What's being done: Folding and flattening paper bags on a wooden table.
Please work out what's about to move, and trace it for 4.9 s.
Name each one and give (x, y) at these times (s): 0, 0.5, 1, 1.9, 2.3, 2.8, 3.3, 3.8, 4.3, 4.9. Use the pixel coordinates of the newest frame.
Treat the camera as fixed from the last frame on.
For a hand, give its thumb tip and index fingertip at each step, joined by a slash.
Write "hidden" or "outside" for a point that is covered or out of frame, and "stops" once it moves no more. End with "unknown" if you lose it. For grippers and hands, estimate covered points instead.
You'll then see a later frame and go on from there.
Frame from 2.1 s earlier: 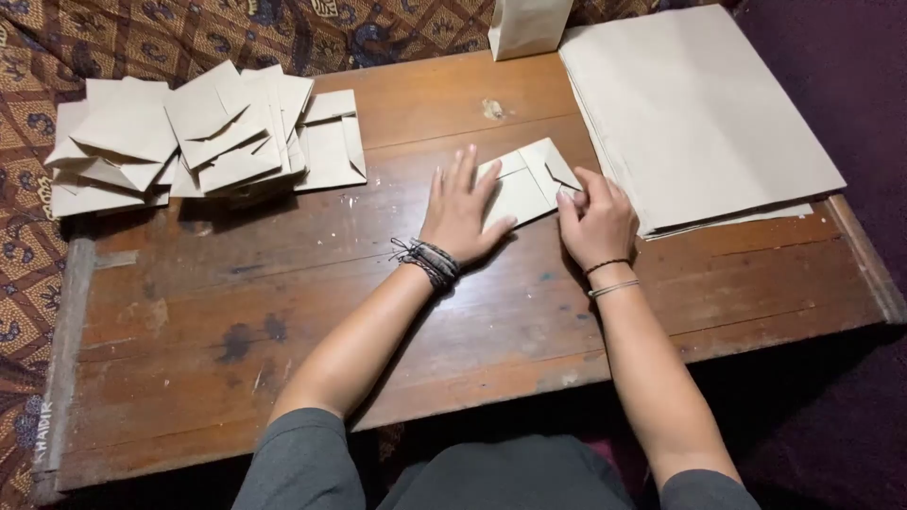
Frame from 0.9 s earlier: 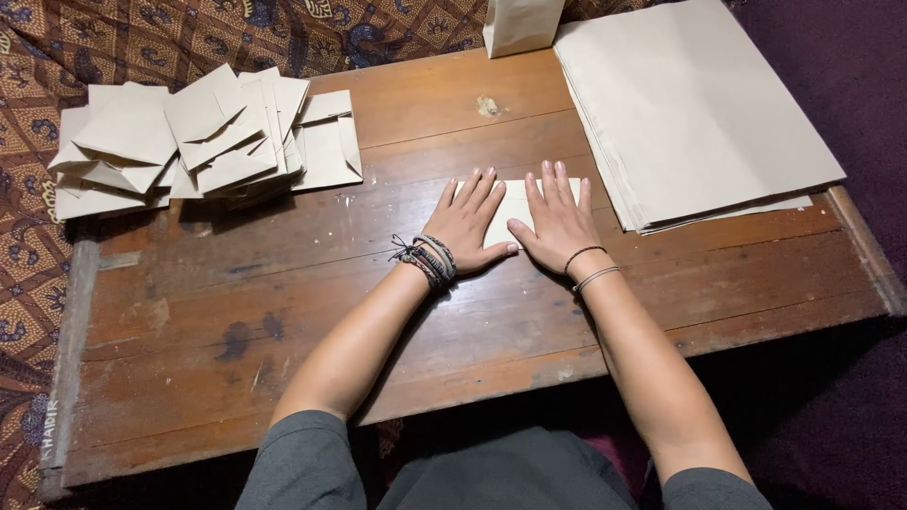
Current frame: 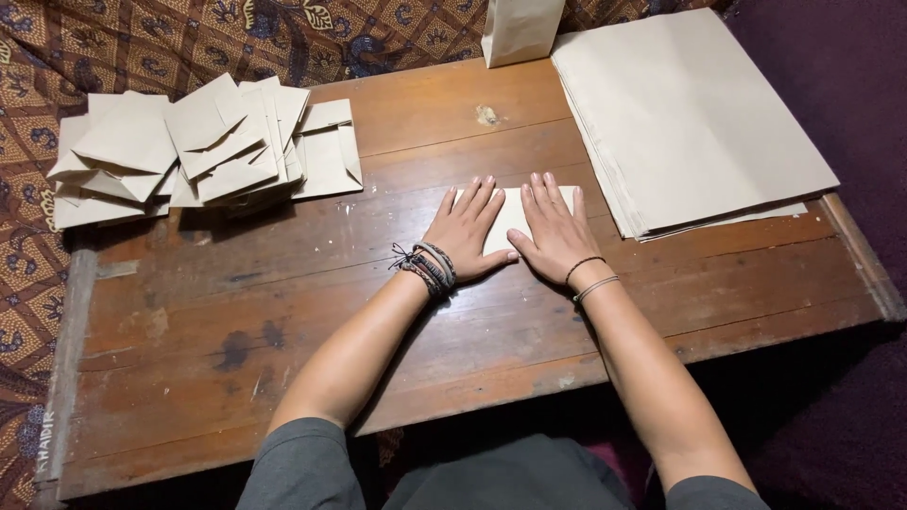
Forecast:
flat tan paper bag: (516, 221) (517, 221) (516, 221) (520, 216) (512, 227) (503, 215) (511, 273) (521, 225) (515, 241) (520, 253)
left hand: (517, 259)/(502, 194) (517, 261)/(501, 194) (502, 232)/(478, 184) (503, 236)/(488, 191) (480, 227)/(474, 173) (461, 169)/(453, 131) (500, 204)/(499, 164) (475, 189)/(489, 193) (481, 194)/(488, 208) (487, 203)/(489, 220)
right hand: (508, 233)/(523, 190) (506, 231)/(523, 190) (504, 233)/(519, 191) (507, 225)/(522, 187) (514, 239)/(527, 190) (552, 206)/(561, 182) (519, 216)/(521, 220) (561, 187)/(555, 201) (547, 194)/(545, 199) (562, 184)/(558, 191)

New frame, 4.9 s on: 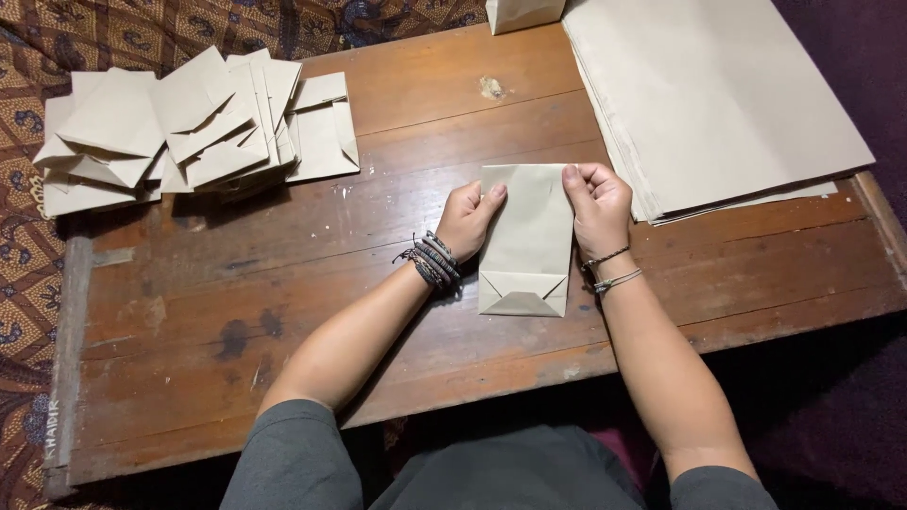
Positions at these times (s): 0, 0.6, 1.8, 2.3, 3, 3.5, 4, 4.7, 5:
flat tan paper bag: (526, 239) (526, 242) (519, 253) stops
right hand: (572, 166)/(567, 173) (574, 167)/(570, 179) (559, 174)/(558, 189) (552, 178)/(552, 184) (574, 167)/(563, 187) (563, 174)/(563, 188) (560, 178)/(562, 181) (559, 181)/(560, 191) (566, 181)/(565, 189)

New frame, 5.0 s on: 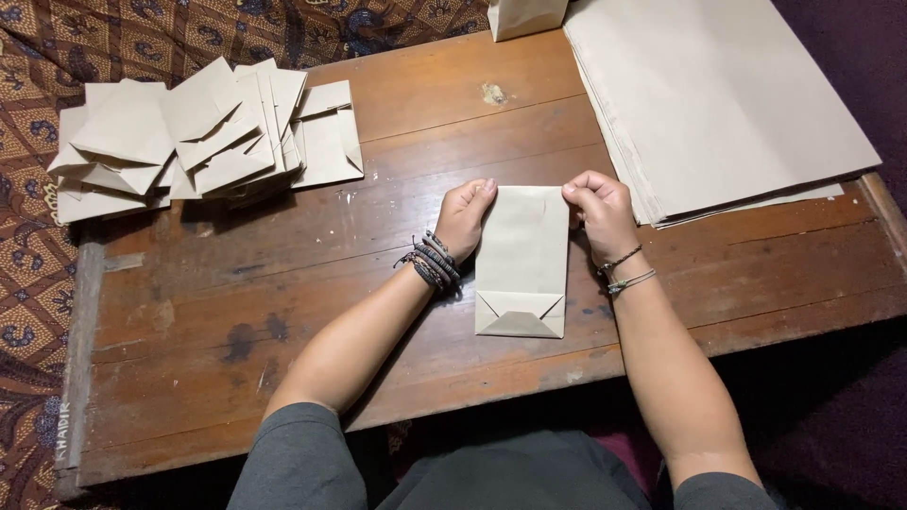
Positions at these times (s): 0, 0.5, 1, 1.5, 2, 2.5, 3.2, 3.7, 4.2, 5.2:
flat tan paper bag: (522, 261) (523, 261) (518, 251) (526, 241) (528, 241) (529, 229) (528, 224) (529, 222) (532, 219) (519, 242)
left hand: (490, 182)/(499, 197) (490, 182)/(498, 199) (481, 173)/(491, 190) (499, 186)/(501, 206) (507, 189)/(507, 209) (495, 184)/(494, 205) (490, 178)/(486, 209) (488, 177)/(487, 211) (496, 184)/(494, 214) (499, 182)/(496, 198)
right hand: (567, 185)/(566, 193) (567, 183)/(568, 189) (565, 184)/(559, 200) (570, 177)/(569, 197) (554, 180)/(551, 191) (565, 175)/(563, 193) (574, 174)/(573, 189) (576, 175)/(573, 185) (582, 170)/(578, 180) (554, 188)/(556, 197)

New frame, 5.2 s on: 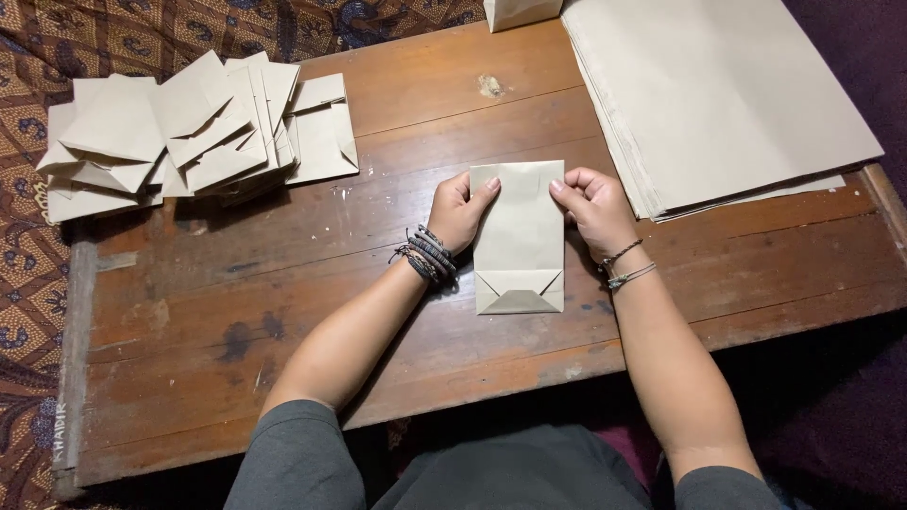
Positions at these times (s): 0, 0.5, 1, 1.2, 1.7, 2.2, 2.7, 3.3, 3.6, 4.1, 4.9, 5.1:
flat tan paper bag: (517, 237) (518, 235) (517, 245) (515, 247) (518, 249) (517, 248) (519, 244) (522, 231) (521, 218) (531, 203) (537, 106) (538, 110)
left hand: (496, 176)/(493, 192) (495, 176)/(493, 189) (503, 181)/(499, 196) (504, 182)/(500, 198) (506, 186)/(504, 197) (506, 183)/(504, 197) (500, 179)/(499, 193) (497, 180)/(497, 194) (486, 175)/(488, 196) (484, 175)/(489, 195) (487, 177)/(494, 171) (490, 178)/(496, 171)
right hand: (552, 182)/(554, 191) (586, 158)/(560, 175) (563, 175)/(562, 175) (563, 173)/(565, 176) (568, 172)/(569, 179) (567, 174)/(566, 176) (564, 174)/(564, 181) (562, 175)/(561, 189) (563, 175)/(567, 195) (573, 167)/(579, 193) (584, 172)/(575, 146) (582, 170)/(599, 126)

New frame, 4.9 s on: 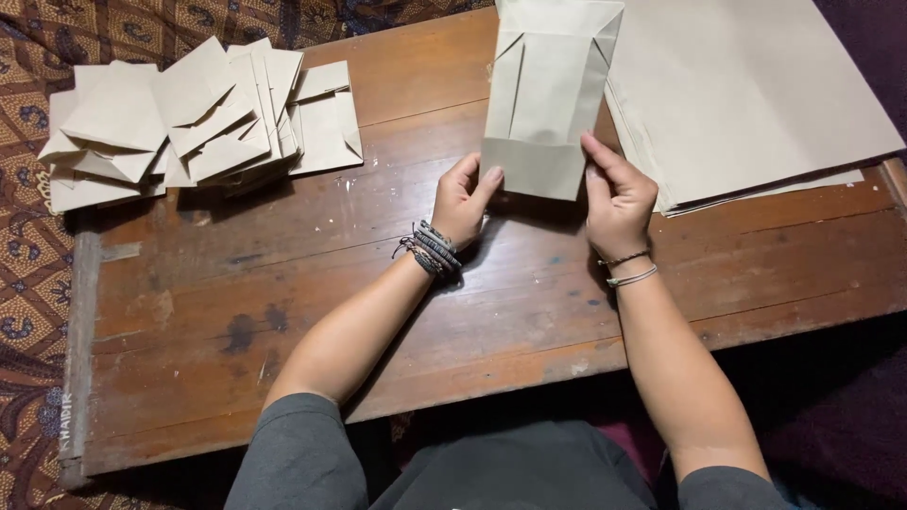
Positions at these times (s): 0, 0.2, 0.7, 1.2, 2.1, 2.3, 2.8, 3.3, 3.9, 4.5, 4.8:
flat tan paper bag: (547, 96) (548, 100) (537, 127) (524, 156) (521, 159) (519, 159) (517, 201) (516, 202) (518, 202) (518, 202) (512, 212)
left hand: (494, 169)/(501, 163) (497, 170)/(503, 163) (499, 172)/(499, 181) (542, 238)/(539, 183) (528, 231)/(521, 172) (521, 246)/(512, 187) (507, 303)/(510, 238) (485, 310)/(496, 249) (486, 311)/(502, 258) (481, 290)/(487, 239) (474, 275)/(476, 248)
right hand: (594, 164)/(586, 137) (592, 162)/(611, 117) (581, 166)/(590, 136) (558, 182)/(557, 160) (517, 239)/(538, 178) (514, 254)/(535, 185) (521, 307)/(533, 228) (533, 304)/(537, 231) (554, 308)/(541, 248) (585, 286)/(582, 249) (558, 272)/(557, 256)

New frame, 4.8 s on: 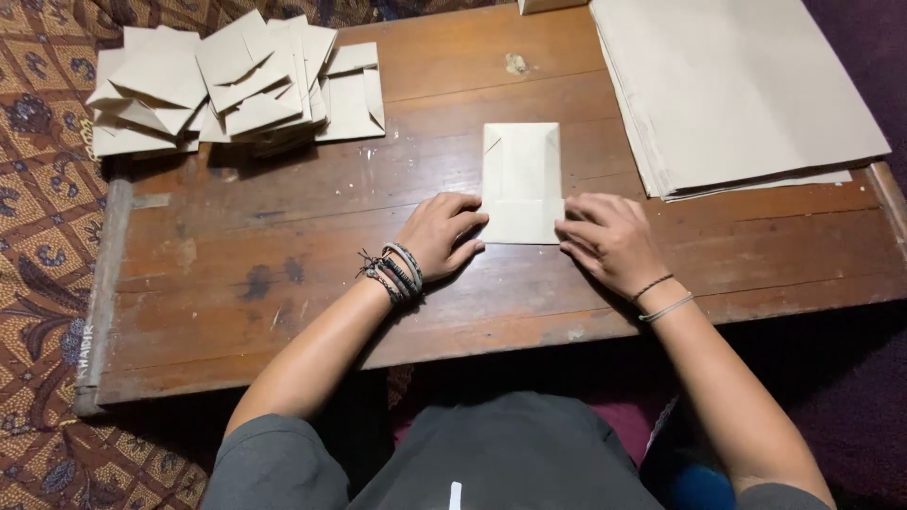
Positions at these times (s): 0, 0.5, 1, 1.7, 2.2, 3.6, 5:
flat tan paper bag: (522, 183) (531, 152) (514, 154) (501, 166) (500, 161) (525, 141) (525, 141)
left hand: (482, 243)/(485, 219) (471, 223)/(451, 161) (478, 240)/(483, 194) (535, 170)/(526, 123) (542, 173)/(526, 130) (543, 165)/(544, 81) (395, 285)/(393, 224)
right hand: (561, 245)/(561, 229) (608, 184)/(595, 186) (586, 170)/(592, 150) (526, 166)/(518, 128) (520, 161)/(529, 128) (523, 153)/(541, 119) (525, 151)/(543, 118)

